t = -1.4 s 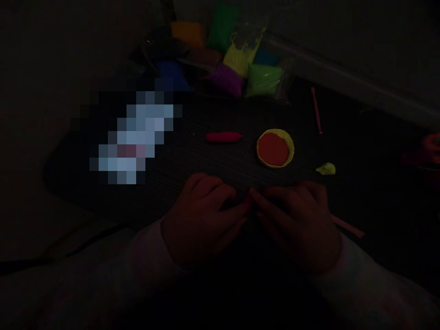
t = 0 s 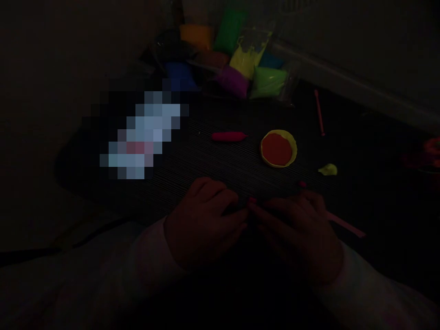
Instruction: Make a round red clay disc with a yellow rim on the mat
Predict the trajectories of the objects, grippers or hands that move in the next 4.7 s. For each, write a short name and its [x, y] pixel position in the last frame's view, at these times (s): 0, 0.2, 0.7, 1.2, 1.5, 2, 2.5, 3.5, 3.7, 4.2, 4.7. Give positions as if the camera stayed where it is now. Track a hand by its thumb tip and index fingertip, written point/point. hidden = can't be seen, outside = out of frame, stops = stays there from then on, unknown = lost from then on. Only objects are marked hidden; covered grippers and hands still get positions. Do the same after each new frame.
small red clay piece: [251, 201] [252, 199] [247, 207] [250, 200] [248, 201] hidden hidden [385, 173] [395, 169] [377, 184] [366, 189]
small red clay piece: [302, 185] [302, 185] [302, 185] [302, 185] [302, 185] [302, 185] [302, 185] [320, 182] [324, 181] [357, 179] [348, 184]
left hand: [244, 223]/[248, 214] [244, 223]/[251, 212] [238, 217]/[241, 210] [237, 213]/[239, 208] [236, 214]/[240, 207] [235, 213]/[239, 207] [236, 213]/[240, 207] [310, 185]/[306, 185] [324, 189]/[324, 182] [368, 194]/[354, 178] [354, 195]/[358, 182]
right hand: [263, 223]/[252, 207] [263, 220]/[253, 200] [259, 227]/[249, 208] [261, 224]/[252, 201] [258, 225]/[249, 204] [258, 236]/[247, 219] [256, 223]/[249, 208] [420, 163]/[403, 158] [414, 166]/[389, 162] [386, 194]/[386, 174] [358, 205]/[389, 180]

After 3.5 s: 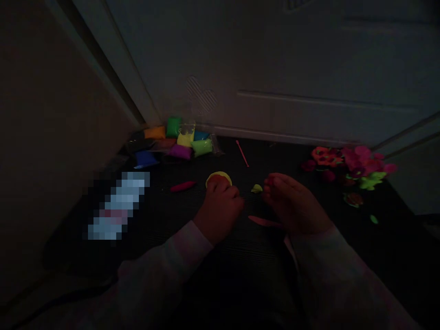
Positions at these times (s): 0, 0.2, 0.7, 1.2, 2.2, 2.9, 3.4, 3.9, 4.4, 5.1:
small red clay piece: [267, 188] [266, 185] [249, 198] [246, 203] [247, 202] [247, 203] [248, 203] [247, 203] [250, 197] [252, 192]
left hand: [244, 206]/[246, 206] [243, 208]/[245, 202] [241, 206]/[240, 198] [242, 208]/[244, 200] [242, 208]/[242, 196] [241, 207]/[241, 199] [243, 208]/[243, 201] [244, 209]/[244, 203] [222, 188]/[211, 161] [221, 191]/[226, 171]
right hand: [273, 179]/[272, 176] [267, 183]/[266, 181] [253, 203]/[253, 191] [248, 213]/[249, 196] [248, 214]/[248, 196] [248, 214]/[249, 195] [249, 214]/[248, 198] [248, 214]/[247, 200] [251, 204]/[252, 191] [251, 199]/[253, 188]

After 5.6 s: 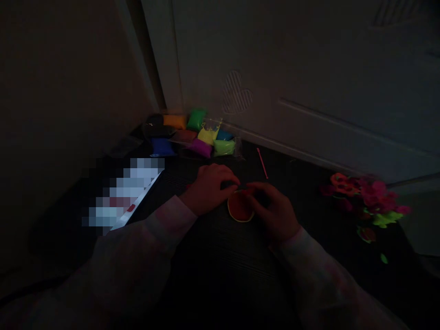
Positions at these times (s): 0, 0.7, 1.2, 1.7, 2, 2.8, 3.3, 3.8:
left hand: [237, 187]/[240, 185] [239, 194]/[241, 192] [239, 194]/[241, 192] [237, 193]/[241, 190] [235, 191]/[238, 189] [237, 193]/[238, 194] stops

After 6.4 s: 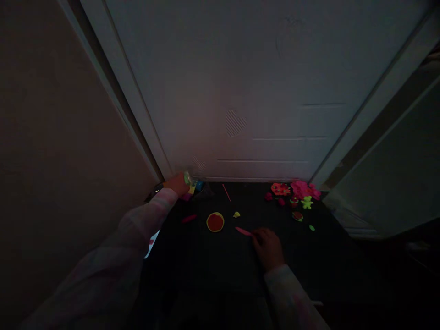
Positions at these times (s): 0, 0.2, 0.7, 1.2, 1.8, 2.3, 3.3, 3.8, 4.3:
bag of light green clay: [187, 179] [193, 200] [190, 213] [193, 189] [199, 194] stops
small green clay piece: [311, 227] [311, 227] [311, 227] [297, 229] [279, 231] [220, 247] [215, 246] [224, 246] hidden
left hand: [191, 186]/[186, 180] [200, 202]/[193, 196] [196, 213]/[189, 207] [194, 194]/[191, 185] [198, 218]/[197, 211] [223, 251]/[226, 244] [221, 248]/[217, 251] [211, 236]/[217, 243] [207, 236]/[213, 243]
right hand: [254, 235]/[250, 234] [255, 235]/[252, 234] [295, 227]/[304, 222] [306, 228]/[308, 226] [278, 229]/[280, 228] [225, 245]/[225, 248] [219, 257]/[219, 248] [227, 251]/[225, 247] [227, 264]/[224, 247]

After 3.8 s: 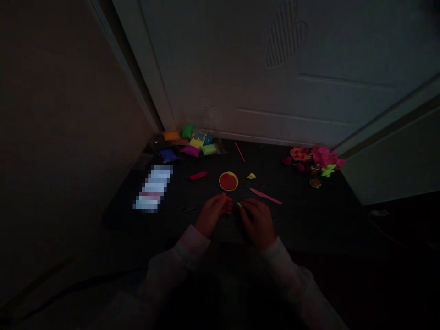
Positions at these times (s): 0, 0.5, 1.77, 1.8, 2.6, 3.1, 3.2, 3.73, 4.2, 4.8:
small green clay piece: [239, 204] hidden hidden hidden [231, 213] [230, 212] [231, 212] [235, 212] [234, 209] [235, 208]
pink plastic clay knife: [266, 196] [266, 196] [266, 196] [266, 196] [266, 196] [266, 196] [266, 196] [258, 192] [260, 199] [243, 211]
left hand: [227, 194]/[232, 201] [223, 194]/[227, 201] [224, 196]/[226, 200] [225, 196]/[226, 200] [221, 195]/[222, 197] [221, 196]/[224, 199] [221, 197]/[225, 199] [233, 214]/[237, 211] [236, 212]/[235, 209] [235, 210]/[235, 210]
right hand: [241, 210]/[238, 205] [239, 220]/[236, 205] [236, 222]/[233, 207] [236, 222]/[233, 206] [233, 229]/[229, 210] [233, 229]/[228, 209] [234, 226]/[230, 206] [258, 203]/[255, 195] [261, 202]/[259, 202] [246, 217]/[243, 216]

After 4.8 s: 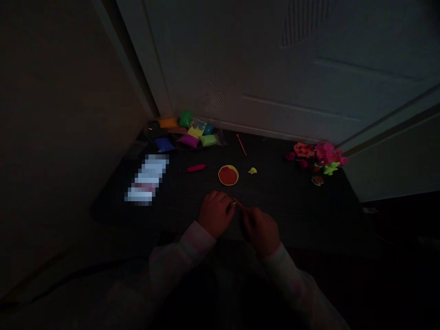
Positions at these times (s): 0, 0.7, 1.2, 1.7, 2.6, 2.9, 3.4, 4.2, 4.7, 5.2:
small green clay piece: [234, 204] [233, 204] [231, 203] [223, 198] [205, 177] stops
pink plastic clay knife: [243, 207] [242, 210] [242, 208] [265, 194] [274, 200] stops
left hand: [234, 205]/[234, 206] [233, 206]/[233, 207] [230, 205]/[229, 206] [222, 199]/[222, 197] [204, 178]/[207, 177] stops
right hand: [245, 213]/[242, 212] [242, 214]/[240, 215] [247, 215]/[244, 216] [256, 203]/[257, 197] [214, 191]/[212, 193] [222, 193]/[221, 195] [246, 202]/[249, 204] [241, 207]/[236, 201] [242, 227]/[239, 208] [243, 228]/[238, 210]

